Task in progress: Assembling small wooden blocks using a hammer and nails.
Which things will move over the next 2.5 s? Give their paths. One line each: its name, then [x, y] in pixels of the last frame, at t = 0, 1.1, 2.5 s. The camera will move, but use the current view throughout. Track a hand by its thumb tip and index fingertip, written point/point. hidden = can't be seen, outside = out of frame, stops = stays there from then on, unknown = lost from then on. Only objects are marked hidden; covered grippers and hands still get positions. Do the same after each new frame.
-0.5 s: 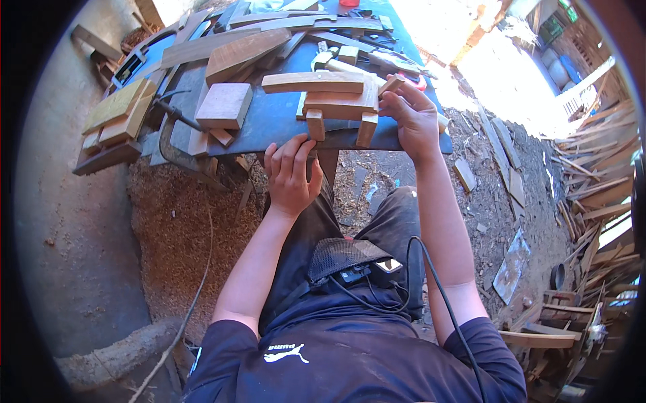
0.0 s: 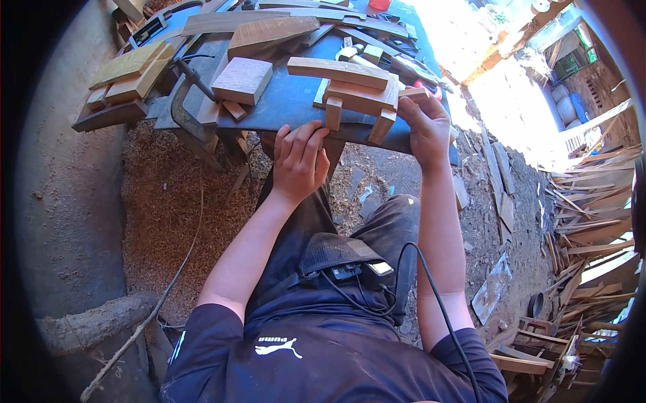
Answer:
small narrow wooden block: [412, 94] [414, 99] [399, 104]
left hand: [321, 149]/[324, 129] [323, 150]/[325, 129] [315, 149]/[310, 128]
right hand: [405, 101]/[403, 90] [405, 102]/[401, 91] [396, 98]/[393, 99]

